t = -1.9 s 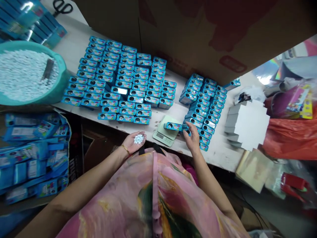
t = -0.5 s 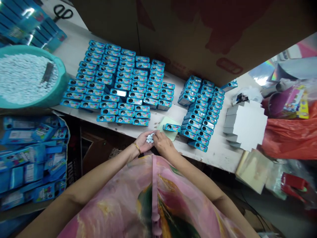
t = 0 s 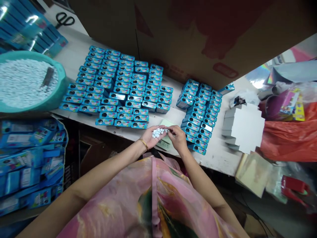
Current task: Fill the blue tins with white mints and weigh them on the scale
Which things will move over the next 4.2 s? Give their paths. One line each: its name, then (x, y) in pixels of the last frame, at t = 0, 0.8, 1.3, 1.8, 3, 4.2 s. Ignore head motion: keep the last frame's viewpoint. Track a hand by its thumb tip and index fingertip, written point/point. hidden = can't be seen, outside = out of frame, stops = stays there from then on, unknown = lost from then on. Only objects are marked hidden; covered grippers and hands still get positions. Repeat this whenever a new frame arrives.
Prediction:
handful of white mints: (158, 133) (140, 146) (134, 150) (143, 142) (123, 146) (118, 149)
blue mint tin: (171, 131) (171, 131) (171, 131) (171, 131) (158, 115) (154, 113)
left hand: (159, 127)/(162, 126) (145, 140)/(149, 137) (138, 143)/(140, 142) (145, 137)/(149, 135) (125, 141)/(127, 138) (121, 143)/(123, 139)
right hand: (170, 132)/(166, 129) (144, 150)/(143, 148) (138, 150)/(136, 149) (172, 133)/(168, 129) (160, 120)/(159, 112) (187, 105)/(187, 101)

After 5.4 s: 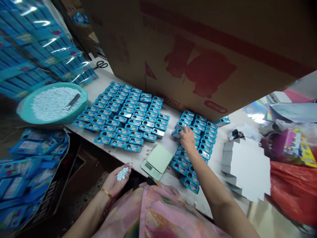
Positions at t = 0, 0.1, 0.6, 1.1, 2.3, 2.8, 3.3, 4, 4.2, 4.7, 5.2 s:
handful of white mints: (122, 174) (126, 174) (120, 174) (120, 178) (135, 176) (142, 168) (149, 160) (134, 170) stops
blue mint tin: (177, 133) (172, 138) (161, 158) (161, 158) (162, 158) (151, 158) (156, 158) (161, 160) stops
left hand: (126, 168)/(128, 164) (128, 168)/(131, 165) (123, 168)/(127, 165) (123, 172)/(127, 169) (136, 169)/(140, 169) unknown
right hand: (181, 134)/(179, 133) (176, 143)/(172, 140) (172, 163)/(171, 157) (174, 170)/(174, 163) (164, 164)/(167, 154) (145, 170)/(140, 165) (154, 163)/(150, 157) (162, 164)/(167, 155) (168, 166)/(174, 155) (165, 167)/(170, 156) (166, 165)/(169, 156)

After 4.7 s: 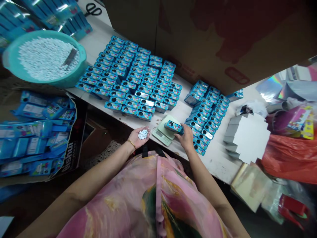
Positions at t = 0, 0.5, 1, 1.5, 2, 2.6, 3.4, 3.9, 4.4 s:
handful of white mints: (143, 134) (145, 134) (137, 136) (132, 139) (128, 139) (121, 130) (126, 142) (132, 136) (133, 136)
blue mint tin: (175, 127) (175, 126) (171, 126) (171, 126) (170, 126) (127, 119) stops
blue mint tin: (170, 102) (170, 102) (170, 102) (170, 102) (170, 102) (170, 102) (170, 102) (169, 102) (173, 119)
left hand: (144, 129)/(147, 127) (145, 129)/(148, 127) (137, 130)/(140, 128) (131, 133)/(135, 131) (127, 134)/(130, 132) (120, 126)/(122, 123) (126, 137)/(128, 134) (133, 131)/(135, 129) (134, 131)/(136, 129)
right hand: (176, 133)/(181, 124) (179, 130)/(182, 123) (172, 131)/(175, 121) (171, 131)/(174, 121) (172, 131)/(173, 124) (128, 123)/(125, 118) (171, 104)/(167, 99) (173, 106)/(170, 104) (179, 122)/(178, 122)

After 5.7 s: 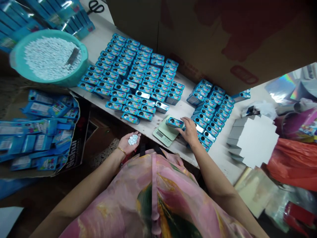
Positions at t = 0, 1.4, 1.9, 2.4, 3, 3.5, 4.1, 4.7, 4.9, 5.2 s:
handful of white mints: (133, 139) (130, 139) (137, 136) (146, 143) (142, 144) (151, 134) (141, 139) (137, 145) stops
blue mint tin: (175, 122) (170, 103) stops
blue mint tin: (195, 99) (194, 96) (172, 124) stops
left hand: (134, 134)/(136, 133) (130, 133)/(132, 131) (138, 131)/(141, 129) (149, 137)/(152, 136) (148, 138)/(148, 138) (154, 129)/(158, 128) (143, 133)/(147, 131) unknown
right hand: (178, 127)/(181, 118) (196, 97)/(194, 97) (176, 128)/(172, 126) (152, 146)/(150, 138) (147, 145)/(146, 144) (171, 126)/(168, 124) (176, 127)/(172, 125) (143, 145)/(141, 144) (142, 146)/(140, 145) (142, 147)/(141, 146)

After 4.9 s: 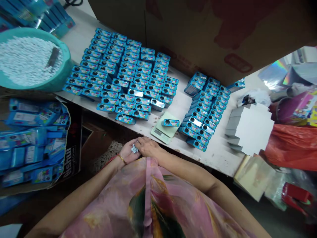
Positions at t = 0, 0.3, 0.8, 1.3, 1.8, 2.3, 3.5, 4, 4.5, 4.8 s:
handful of white mints: (134, 149) (136, 148) (146, 137) (135, 141) (130, 144) (126, 147) (131, 143) (139, 143) (133, 148) (135, 147)
blue mint tin: (171, 122) (171, 122) (171, 122) (171, 122) (170, 123) (164, 125) (141, 122) stops
blue mint tin: (193, 87) (193, 87) (193, 87) (193, 87) (193, 87) (193, 87) (181, 102) (169, 124) stops
left hand: (141, 140)/(145, 138) (142, 140)/(144, 139) (148, 131)/(153, 129) (137, 136)/(141, 132) (132, 139)/(136, 134) (126, 142)/(130, 137) (133, 137)/(137, 132) (141, 135)/(146, 133) (137, 140)/(141, 139) (140, 139)/(141, 139)
right hand: (140, 147)/(138, 146) (141, 148)/(139, 148) (168, 126)/(165, 124) (178, 123)/(176, 121) (174, 128)/(173, 117) (165, 129)/(164, 122) (186, 105)/(182, 103) (147, 142)/(146, 137) (137, 146)/(136, 145) (139, 146)/(138, 145)

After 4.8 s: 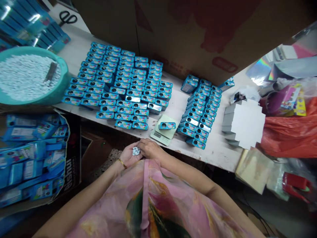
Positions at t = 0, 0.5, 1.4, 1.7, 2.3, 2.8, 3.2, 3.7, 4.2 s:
handful of white mints: (136, 151) (145, 143) (140, 152) (140, 151) (147, 145) (149, 135) (137, 139) (144, 149) (146, 156)
left hand: (140, 143)/(142, 142) (146, 136)/(152, 134) (144, 143)/(146, 143) (146, 144)/(146, 144) (149, 137)/(153, 136) (151, 130)/(155, 128) (139, 133)/(142, 131) (146, 146)/(150, 139) (150, 153)/(155, 149)
right hand: (141, 149)/(139, 149) (164, 127)/(162, 125) (143, 153)/(142, 150) (143, 153)/(141, 151) (159, 137)/(155, 136) (166, 128)/(163, 125) (176, 127)/(177, 120) (153, 146)/(150, 140) (152, 153)/(151, 152)

